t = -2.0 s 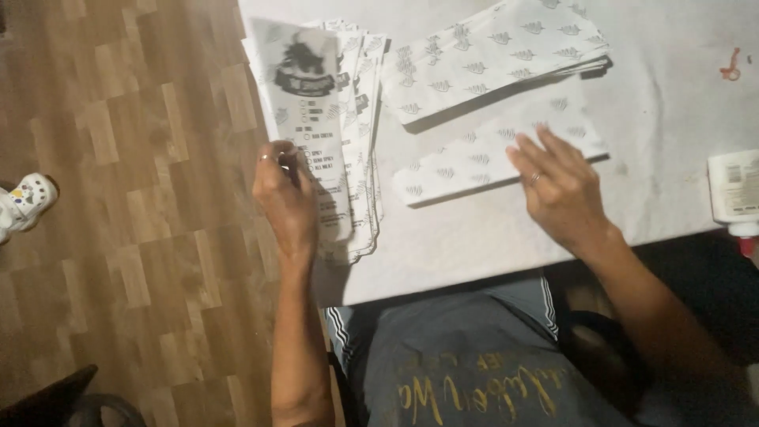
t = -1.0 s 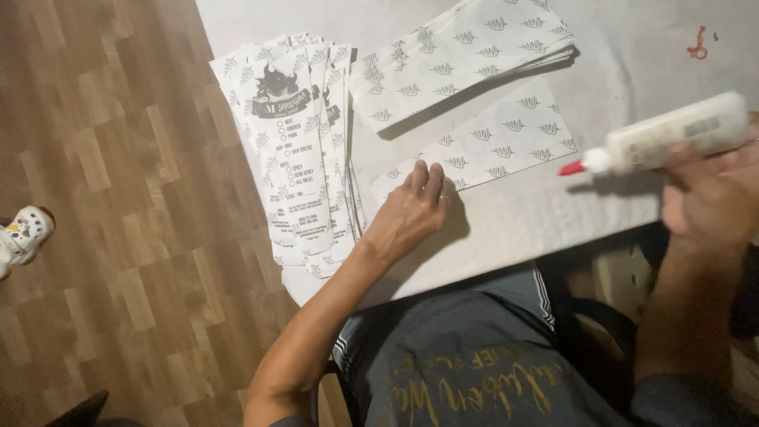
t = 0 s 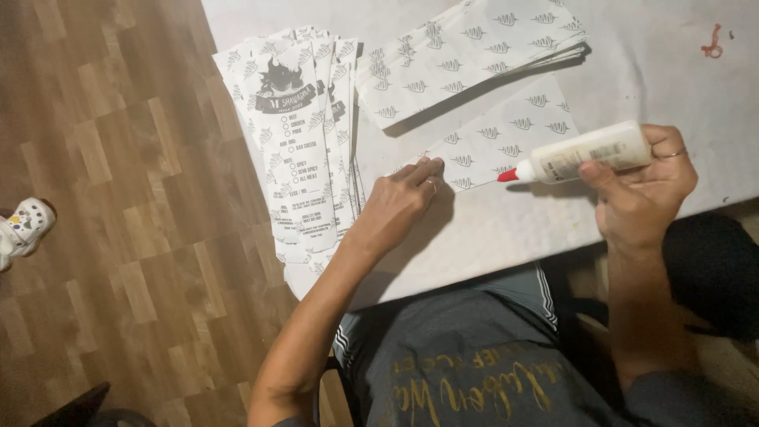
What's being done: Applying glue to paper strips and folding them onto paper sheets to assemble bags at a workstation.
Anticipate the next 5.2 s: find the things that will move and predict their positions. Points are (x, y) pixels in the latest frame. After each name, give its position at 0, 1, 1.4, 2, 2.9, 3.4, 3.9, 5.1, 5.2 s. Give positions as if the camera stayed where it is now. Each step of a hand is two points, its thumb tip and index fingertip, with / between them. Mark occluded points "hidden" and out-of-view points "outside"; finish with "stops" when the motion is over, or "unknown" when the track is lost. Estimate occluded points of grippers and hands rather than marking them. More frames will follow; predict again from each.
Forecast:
white glue bottle with red tip: (581, 154) (583, 156) (546, 161) (674, 132) (613, 147) (531, 164) (449, 181) (718, 138) (718, 138)
left hand: (422, 180)/(419, 193) (435, 172)/(424, 192) (435, 161)/(426, 173) (431, 160)/(424, 177) (427, 155)/(422, 171) (426, 152)/(420, 170) (423, 156)/(423, 161) (474, 227)/(456, 185) (487, 253)/(457, 198)
right hand: (583, 160)/(621, 140) (584, 162)/(628, 143) (542, 163)/(569, 146) (668, 127)/(728, 120) (612, 150)/(670, 129) (535, 166)/(564, 152) (462, 187)/(489, 161) (580, 174)/(621, 116) (595, 153)/(637, 97)

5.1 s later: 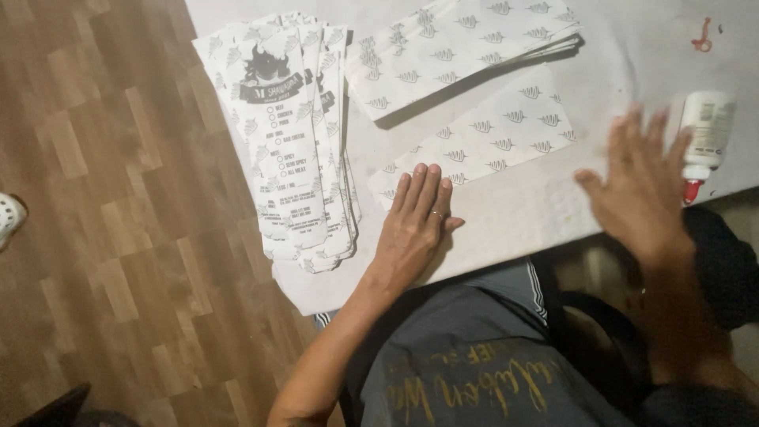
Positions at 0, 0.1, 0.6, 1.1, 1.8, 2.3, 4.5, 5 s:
white glue bottle with red tip: (704, 136) (704, 136) (704, 136) (704, 136) (680, 141) (571, 159) hidden (694, 128)
printed white paper bag: (477, 140) (479, 153) (457, 228) (286, 144) stops
printed white paper bag: (465, 50) (465, 50) (463, 50) (483, 145) (484, 140) (490, 135) (484, 148) (481, 148)
left hand: (466, 223)/(448, 181) (479, 249)/(449, 194) (397, 251)/(391, 231) (332, 183)/(334, 166) (422, 180)/(436, 173) (432, 161)/(428, 161) (443, 206)/(452, 184) (458, 222)/(456, 188)
right hand: (572, 170)/(612, 113) (587, 149)/(629, 94) (501, 76)/(478, 46) (620, 136)/(624, 118) (681, 149)/(706, 142) (560, 165)/(588, 143) unknown

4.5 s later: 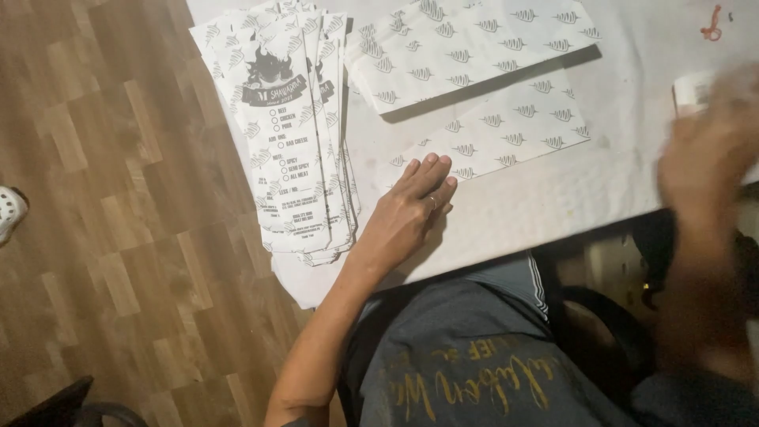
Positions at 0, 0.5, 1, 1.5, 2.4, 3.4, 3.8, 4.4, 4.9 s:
white glue bottle with red tip: hidden (703, 119) (703, 119) (703, 119) (594, 158) (670, 134) (537, 163) (581, 133) (727, 154)
printed white paper bag: (486, 140) (483, 139) (496, 215) (289, 127) (291, 134) stops
printed white paper bag: (474, 50) (474, 50) (477, 46) (486, 140) (496, 130) (496, 131) (494, 127) (488, 136) (494, 140)
left hand: (444, 199)/(453, 176) (459, 215)/(457, 180) (444, 264)/(453, 257) (286, 171)/(285, 168) (435, 160)/(435, 165) (431, 159)/(432, 159) (426, 147)/(424, 159) (447, 192)/(437, 169) (456, 214)/(456, 179)

